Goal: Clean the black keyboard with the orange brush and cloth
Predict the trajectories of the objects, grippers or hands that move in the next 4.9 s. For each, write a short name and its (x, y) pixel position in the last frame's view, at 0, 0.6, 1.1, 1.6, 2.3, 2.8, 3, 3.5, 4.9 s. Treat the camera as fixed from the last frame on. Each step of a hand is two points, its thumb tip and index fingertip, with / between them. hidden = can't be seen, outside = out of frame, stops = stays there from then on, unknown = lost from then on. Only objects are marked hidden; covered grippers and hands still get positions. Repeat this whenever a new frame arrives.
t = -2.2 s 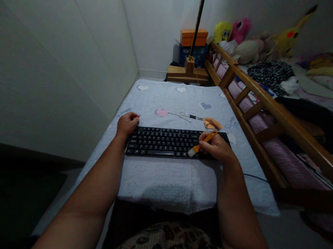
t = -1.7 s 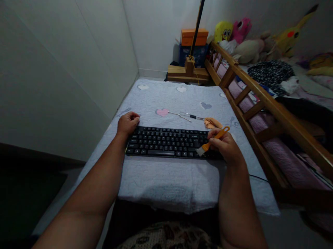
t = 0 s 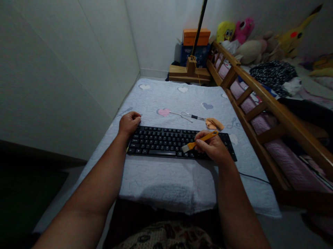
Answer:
small orange brush: (199, 141) (201, 143) (205, 139) (202, 136) (201, 138) (186, 143) (194, 141) (187, 139) (175, 138)
left hand: (139, 120)/(140, 118) (139, 120)/(140, 118) (140, 119)/(140, 118) (134, 116)/(133, 114) (135, 117)/(134, 117) (136, 118)/(135, 118) (137, 119)/(136, 119) (138, 120)/(138, 119) (140, 120)/(141, 119)
right hand: (193, 142)/(196, 141) (196, 145)/(198, 145) (199, 139)/(201, 138) (196, 135)/(198, 136) (198, 138)/(198, 138) (182, 146)/(183, 144) (190, 143)/(191, 143) (182, 141)/(183, 140) (171, 138)/(175, 140)

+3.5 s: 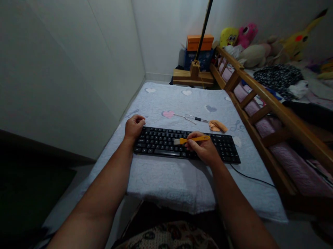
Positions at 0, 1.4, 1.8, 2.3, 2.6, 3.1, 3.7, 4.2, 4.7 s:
small orange brush: (191, 140) (180, 138) (185, 126) (184, 132) (189, 125) (187, 135) (190, 127) (192, 132) (191, 130)
right hand: (186, 142)/(187, 140) (176, 138)/(179, 140) (181, 126)/(182, 128) (180, 131)/(182, 133) (184, 124)/(187, 125) (183, 133)/(185, 135) (186, 125)/(189, 127) (188, 129)/(191, 132) (188, 128)/(190, 130)

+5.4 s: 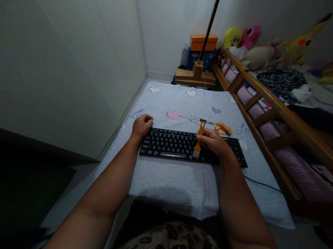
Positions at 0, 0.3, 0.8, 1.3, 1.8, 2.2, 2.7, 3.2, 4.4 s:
small orange brush: (199, 139) (201, 133) (210, 127) (203, 138) (214, 125) (207, 140) (210, 129) (216, 133) (214, 131)
right hand: (196, 137)/(199, 140) (198, 130)/(199, 133) (208, 124)/(208, 127) (199, 136)/(200, 138) (210, 123)/(212, 124) (203, 138)/(206, 141) (207, 127)/(208, 129) (212, 129)/(215, 132) (211, 128)/(213, 131)

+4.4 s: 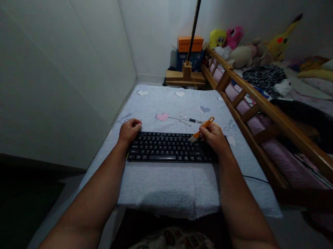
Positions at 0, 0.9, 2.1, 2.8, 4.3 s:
small orange brush: (202, 129) (203, 142) (210, 128) (212, 126) (157, 138)
left hand: (141, 126)/(141, 125) (140, 126)/(141, 125) (141, 126)/(140, 125) (159, 125)/(159, 124) (161, 129)/(158, 136)
right hand: (198, 127)/(201, 130) (198, 141)/(201, 143) (207, 125)/(205, 125) (209, 124)/(210, 125) (221, 124)/(220, 124)

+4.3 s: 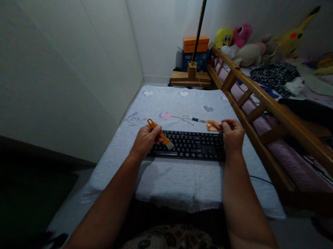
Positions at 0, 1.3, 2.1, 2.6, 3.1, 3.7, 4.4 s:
small orange brush: (160, 134) (143, 140) (167, 145) (159, 145) (168, 149) (135, 148) (130, 149)
left hand: (164, 126)/(161, 133) (144, 134)/(143, 135) (171, 141)/(165, 143) (162, 142)/(157, 143) (170, 145)/(166, 147) (136, 145)/(133, 146) (128, 145)/(124, 146)
right hand: (223, 122)/(222, 123) (231, 132)/(232, 131) stops

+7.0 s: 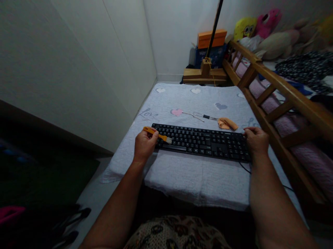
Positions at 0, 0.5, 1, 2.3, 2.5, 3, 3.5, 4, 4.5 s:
small orange brush: (158, 135) (141, 134) (144, 132) (177, 138) (181, 138) (167, 137) (148, 135) (134, 134) (143, 132)
left hand: (158, 132)/(156, 133) (141, 131)/(139, 132) (144, 130)/(142, 131) (178, 136)/(176, 136) (181, 135)/(179, 136) (167, 134)/(165, 135) (148, 133)/(146, 134) (134, 131)/(133, 133) (143, 130)/(141, 131)

